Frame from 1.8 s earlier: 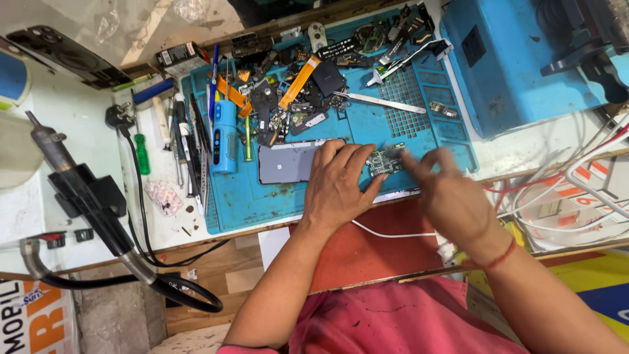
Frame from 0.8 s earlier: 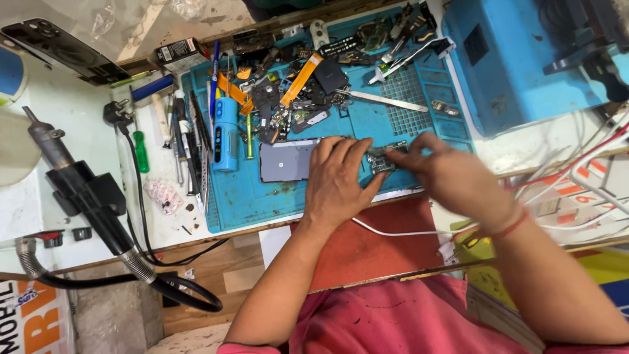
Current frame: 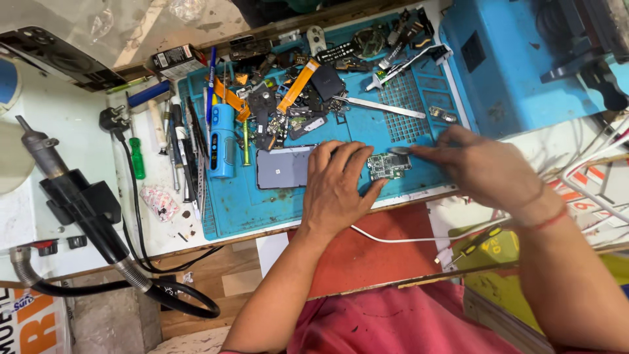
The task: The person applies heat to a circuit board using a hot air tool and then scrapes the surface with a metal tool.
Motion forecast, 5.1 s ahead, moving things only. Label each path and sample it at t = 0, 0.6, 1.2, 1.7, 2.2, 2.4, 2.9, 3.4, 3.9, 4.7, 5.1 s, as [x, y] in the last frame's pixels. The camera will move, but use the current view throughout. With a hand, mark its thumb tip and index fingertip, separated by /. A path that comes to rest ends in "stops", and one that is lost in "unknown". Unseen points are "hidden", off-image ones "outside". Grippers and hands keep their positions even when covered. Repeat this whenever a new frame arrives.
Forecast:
purple-handled cleaning brush: [401, 150] [401, 155] [383, 154] [400, 153] [388, 164] [384, 169] [380, 166] [386, 165] [385, 164] [397, 155] [403, 150]
right hand: [439, 164]/[406, 147] [443, 166]/[406, 149] [425, 166]/[393, 152] [437, 182]/[410, 153] [425, 190]/[398, 157] [416, 201]/[395, 164] [419, 194]/[393, 168] [427, 196]/[398, 168] [424, 190]/[395, 163] [417, 173]/[387, 161] [443, 171]/[408, 152]

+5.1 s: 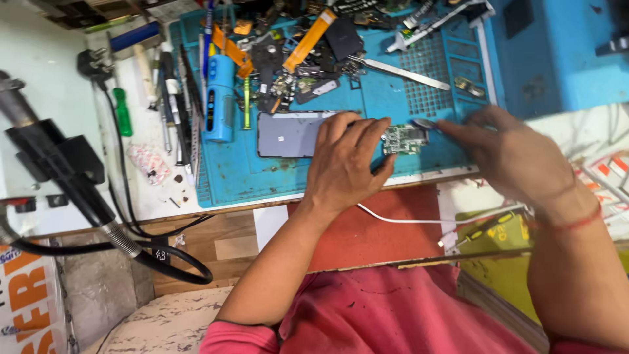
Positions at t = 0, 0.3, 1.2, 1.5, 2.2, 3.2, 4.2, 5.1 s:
small green circuit board: [404, 139] [404, 137] [408, 137] [407, 136] [408, 140] [410, 138] [412, 125] [413, 121]
purple-handled cleaning brush: [427, 125] [422, 119] [402, 148] [409, 138] [406, 149] hidden [449, 119] [430, 135]
left hand: [393, 157]/[388, 119] [393, 160]/[392, 123] [396, 161]/[391, 118] [395, 162]/[390, 119] [396, 161]/[390, 123] [397, 161]/[390, 123] [384, 138]/[404, 115] [419, 140]/[404, 104]
right hand: [467, 151]/[432, 127] [452, 163]/[427, 130] [443, 180]/[418, 144] [451, 170]/[424, 134] [441, 182]/[419, 150] [439, 172]/[417, 129] [473, 154]/[460, 127] [450, 174]/[437, 132]

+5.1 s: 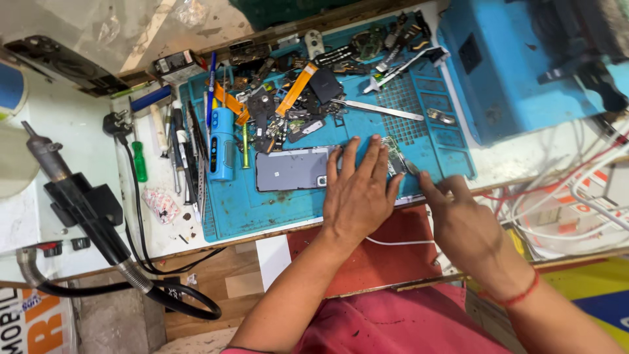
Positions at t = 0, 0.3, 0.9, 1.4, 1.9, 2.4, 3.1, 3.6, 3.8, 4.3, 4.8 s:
purple-handled cleaning brush: [412, 168] [405, 165] [402, 147] [401, 169] [392, 148] [387, 171] [389, 160] [384, 160] [395, 152] [389, 169] [382, 160]
left hand: [400, 174]/[384, 144] [398, 178]/[380, 148] [398, 183]/[380, 156] [395, 179]/[376, 153] [397, 187]/[385, 151] [376, 179]/[380, 143] [380, 180]/[361, 156] [378, 180]/[361, 154] [381, 183]/[364, 158] [380, 181]/[363, 155] [376, 182]/[360, 159]
right hand: [434, 203]/[418, 166] [433, 210]/[416, 169] [429, 187]/[414, 153] [426, 201]/[407, 163] [427, 193]/[404, 160] [415, 203]/[395, 173] [415, 195]/[393, 165] [412, 198]/[390, 165] [420, 192]/[404, 156] [405, 205]/[392, 164] [420, 191]/[394, 157]

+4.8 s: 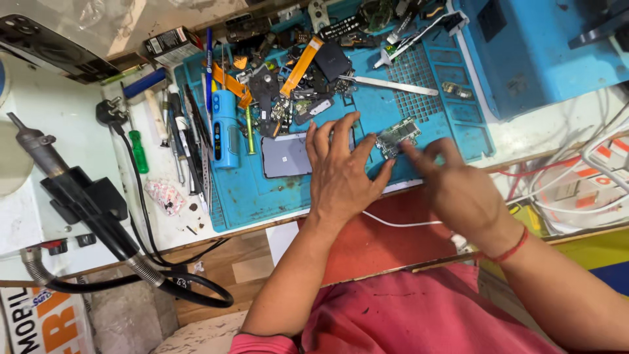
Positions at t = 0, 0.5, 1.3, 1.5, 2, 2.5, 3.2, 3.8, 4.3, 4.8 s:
purple-handled cleaning brush: [395, 142] [410, 130] [417, 123] [410, 132] [394, 155] [387, 132] [397, 143] [385, 144] [391, 134] [396, 141]
left hand: [390, 166]/[373, 141] [392, 166]/[373, 140] [390, 167]/[372, 141] [390, 167]/[371, 141] [390, 168]/[372, 138] [391, 168]/[373, 135] [394, 164]/[376, 125] [391, 166]/[371, 124] [392, 167]/[374, 134] [395, 165]/[379, 130]
right hand: [436, 174]/[409, 139] [443, 169]/[420, 134] [444, 172]/[420, 136] [442, 174]/[418, 140] [429, 192]/[402, 160] [433, 177]/[402, 142] [436, 183]/[408, 152] [434, 183]/[398, 148] [440, 162]/[401, 137] [436, 165]/[406, 139]

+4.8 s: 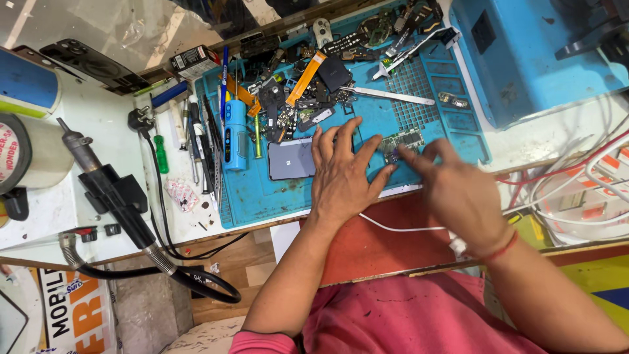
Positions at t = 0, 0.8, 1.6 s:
purple-handled cleaning brush: [393, 148] [443, 162] [429, 155]
left hand: [393, 171]/[377, 137] [392, 156]/[390, 131] [402, 162]/[396, 145]
right hand: [431, 171]/[403, 146] [461, 194]/[454, 169] [458, 193]/[436, 166]

